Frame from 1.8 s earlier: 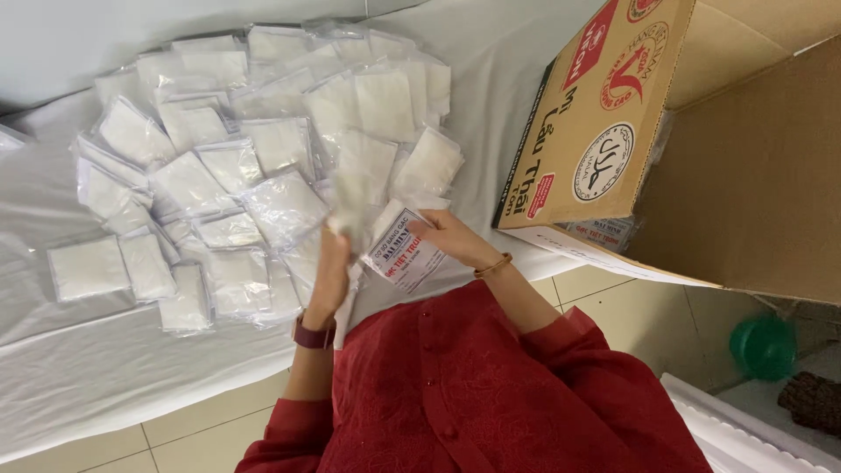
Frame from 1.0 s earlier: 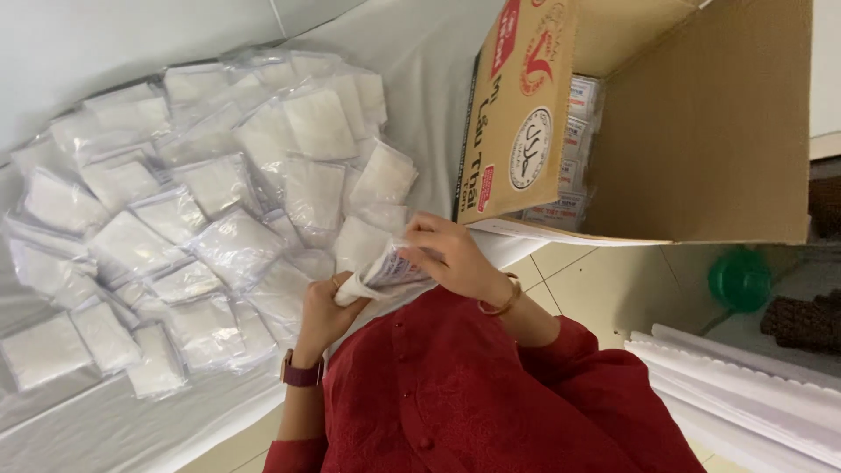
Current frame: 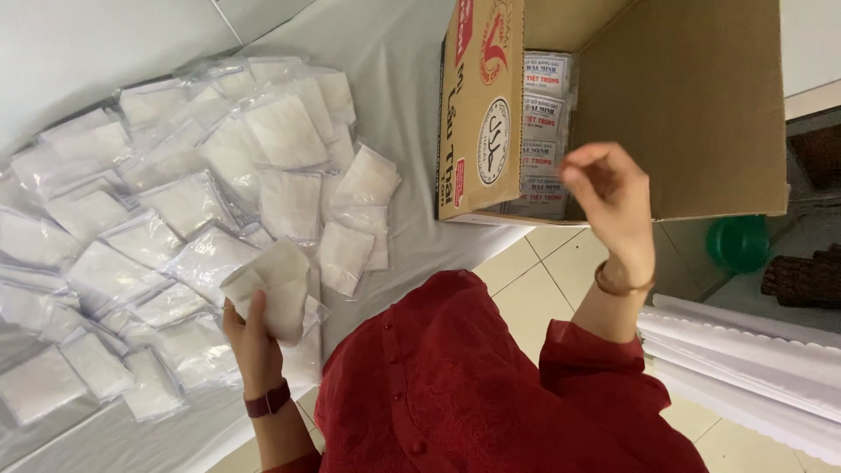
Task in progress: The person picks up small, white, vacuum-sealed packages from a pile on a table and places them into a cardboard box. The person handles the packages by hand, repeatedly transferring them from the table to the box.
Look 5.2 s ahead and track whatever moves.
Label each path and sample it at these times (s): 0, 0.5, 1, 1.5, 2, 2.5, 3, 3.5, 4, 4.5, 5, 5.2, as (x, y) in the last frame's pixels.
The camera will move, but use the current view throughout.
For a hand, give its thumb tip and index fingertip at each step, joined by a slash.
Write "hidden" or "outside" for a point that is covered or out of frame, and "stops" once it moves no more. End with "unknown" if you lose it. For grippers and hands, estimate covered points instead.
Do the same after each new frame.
white wiping cloth: (272, 286) (266, 295) (242, 289) (333, 235) (287, 256) (344, 298) (308, 277) (284, 278) (269, 287) (334, 238) (344, 283) (339, 295)
sealed white gauze packet: (344, 258) (340, 252) (345, 232) (359, 271) (345, 245) (406, 274) (653, 44) (552, 74) stops
sealed white gauze packet: (369, 230) (369, 230) (369, 230) (369, 230) (369, 230) (369, 230) (369, 230) (369, 230) (369, 235) (371, 252) (372, 276) (393, 278)
left hand: (258, 291)/(250, 279) (254, 302)/(244, 280) (207, 311)/(218, 284) (350, 255)/(329, 223) (297, 276)/(304, 254) (370, 306)/(363, 291) (323, 280)/(318, 274) (289, 291)/(269, 261) (246, 292)/(253, 273) (367, 261)/(346, 226) (364, 304)/(356, 284) (357, 308)/(355, 296)
right hand: (564, 182)/(567, 167) (351, 275)/(323, 265) (361, 217)/(353, 221) (360, 232)/(332, 235) (367, 213)/(338, 220) (424, 276)/(431, 258) (683, 54)/(702, 38) (488, 305)/(458, 291) (374, 249)/(356, 228) (380, 240)/(355, 236) (369, 265)/(360, 256) (406, 253)/(410, 250)

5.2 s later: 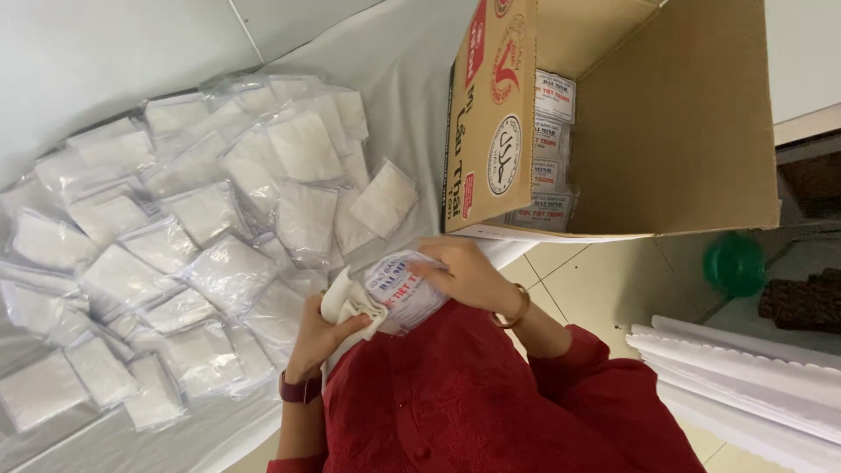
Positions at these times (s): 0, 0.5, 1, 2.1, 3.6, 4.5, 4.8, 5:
white wiping cloth: (350, 305) (293, 296) (278, 306) (317, 259) (316, 294) (235, 320) (239, 324) (230, 322)
sealed white gauze packet: (403, 288) (655, 126) hidden hidden hidden hidden hidden hidden
sealed white gauze packet: (385, 200) (385, 200) (385, 200) (370, 217) (608, 118) hidden hidden hidden
sealed white gauze packet: (306, 219) (306, 219) (306, 219) (306, 219) (306, 219) (306, 219) (312, 220) (323, 234)
left hand: (367, 318)/(365, 306) (261, 300)/(276, 282) (279, 311)/(262, 283) (344, 273)/(327, 252) (305, 292)/(295, 281) (201, 331)/(221, 310) (228, 337)/(238, 320) (227, 331)/(229, 313)
right hand: (417, 262)/(420, 260) (688, 120)/(693, 115) (583, 115)/(579, 102) (397, 220)/(382, 220) (644, 112)/(653, 103) (326, 252)/(326, 211) (312, 255)/(289, 206) (330, 233)/(316, 206)

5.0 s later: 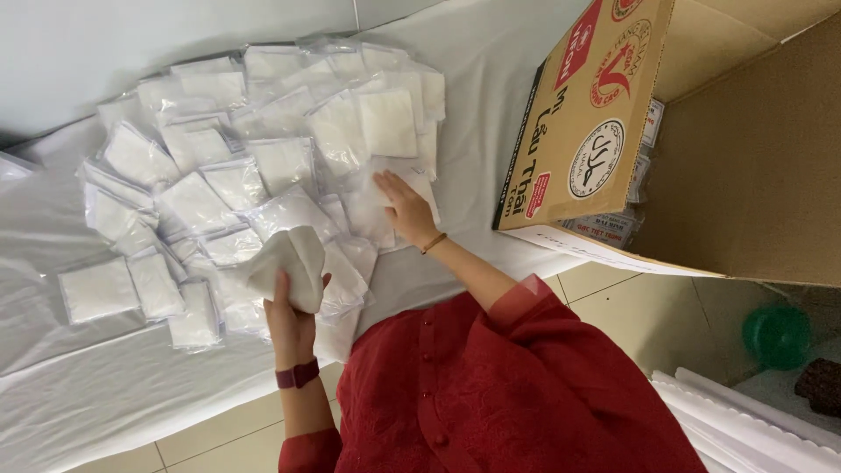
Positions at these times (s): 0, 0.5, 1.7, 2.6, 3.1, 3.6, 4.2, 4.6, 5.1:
white wiping cloth: (284, 265) (364, 209) (362, 258) (301, 270) (245, 316) (376, 242) (363, 270) (333, 277) (327, 266)
sealed white gauze packet: (380, 204) (406, 219) (779, 174) hidden hidden hidden hidden hidden hidden
sealed white gauze packet: (342, 276) (342, 276) (342, 276) (342, 276) (327, 281) (329, 261) (372, 266) (391, 258) (833, 105)
left hand: (281, 274)/(284, 256) (407, 236)/(390, 204) (380, 260)/(374, 246) (304, 267)/(291, 248) (235, 313)/(229, 301) (422, 280)/(381, 225) (379, 278)/(371, 258) (345, 280)/(341, 263) (330, 255)/(322, 239)
right hand: (387, 204)/(382, 175) (410, 218)/(382, 218) (819, 182)/(835, 170) (408, 259)/(405, 225) (358, 286)/(328, 270) (390, 247)/(376, 229) (372, 246)/(364, 240) (414, 240)/(417, 240) outside

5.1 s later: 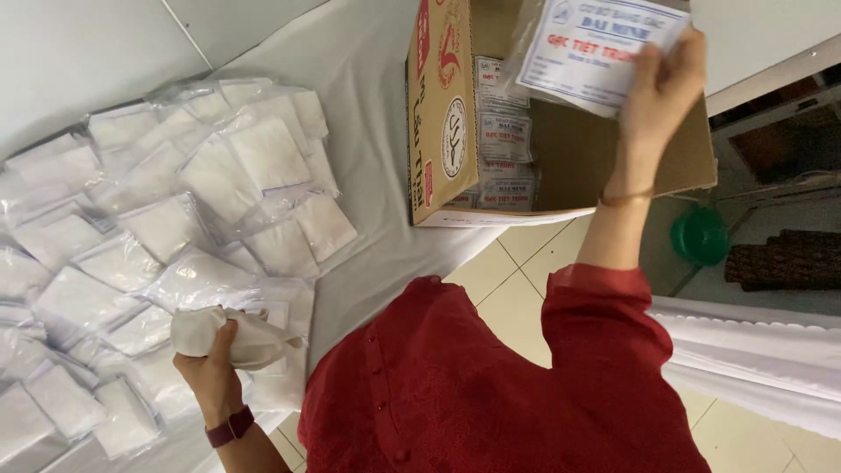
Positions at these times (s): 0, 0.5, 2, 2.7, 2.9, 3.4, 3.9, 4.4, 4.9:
white wiping cloth: (230, 336) (224, 348) (217, 362) (315, 299) (336, 313) (370, 321) (341, 292) (221, 378) (177, 434)
sealed white gauze packet: (285, 305) (285, 305) (283, 278) (339, 281) (353, 284) (453, 256) (519, 133) (484, 143) (484, 143)
left hand: (230, 324)/(217, 312) (213, 335)/(199, 326) (185, 368)/(186, 345) (326, 288)/(270, 263) (350, 300)/(327, 279) (383, 323)/(369, 298) (356, 299)/(334, 278) (213, 375)/(204, 362) (180, 443)/(180, 421)
right hand: (648, 45)/(647, 39) (544, 10)/outside (300, 281)/(303, 285) (354, 273)/(333, 269) (364, 270)/(347, 260) (491, 238)/(487, 224) (578, 126)/(593, 100) (433, 344)/(410, 340) (283, 377)/(239, 395)

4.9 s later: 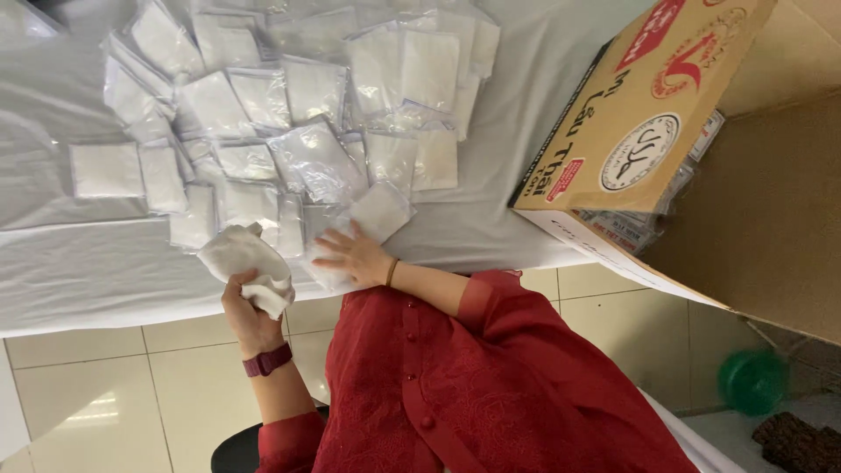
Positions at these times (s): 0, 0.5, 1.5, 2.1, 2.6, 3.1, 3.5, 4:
white wiping cloth: (250, 265) (314, 224) (375, 184) (427, 224) (373, 182) (351, 176) (333, 177) (321, 181)
sealed white gauze packet: (692, 189) (692, 189) (692, 189) (692, 189) (692, 189) (636, 183) hidden hidden
sealed white gauze packet: (334, 260) (391, 193) (435, 191) (544, 256) (702, 134) (665, 163) hidden hidden
left hand: (250, 274)/(255, 256) (297, 221)/(301, 206) (370, 195)/(377, 173) (436, 257)/(435, 234) (395, 210)/(386, 187) (376, 199)/(363, 176) (357, 191)/(344, 174) (346, 193)/(331, 175)
right hand: (342, 271)/(305, 264) (399, 188)/(386, 193) (457, 179)/(442, 170) (620, 265)/(629, 256) (766, 156)/(774, 147) (600, 218)/(599, 167) (608, 219)/(609, 183) (603, 156)/(654, 136)

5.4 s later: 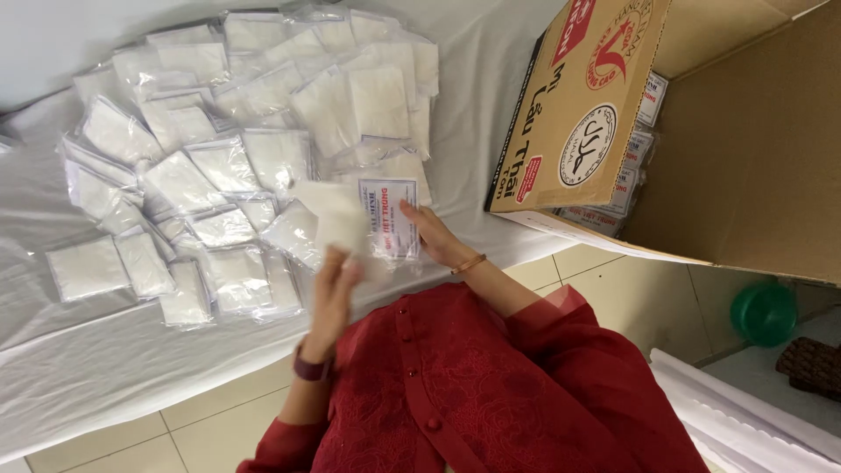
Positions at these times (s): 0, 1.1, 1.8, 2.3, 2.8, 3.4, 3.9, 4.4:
white wiping cloth: (336, 223) (384, 256) (326, 244) (297, 255) (270, 271) (278, 248) (352, 221) (391, 245)
sealed white gauze packet: (390, 218) (680, 204) hidden hidden hidden hidden hidden hidden
sealed white gauze packet: (361, 191) (361, 191) (361, 191) (361, 191) (379, 205) (389, 211) (396, 213) (411, 244)
left hand: (349, 260)/(350, 239) (378, 261)/(377, 251) (275, 241)/(289, 218) (244, 257)/(268, 229) (216, 285)/(235, 253) (232, 261)/(257, 230) (403, 237)/(386, 191) (412, 264)/(403, 240)
right hand: (400, 206)/(386, 212) (703, 220)/(709, 211) (766, 91)/(812, 60) (375, 238)/(362, 199) (388, 218)/(373, 198) (398, 218)/(388, 204) (399, 203)/(377, 197) (420, 241)/(411, 233)

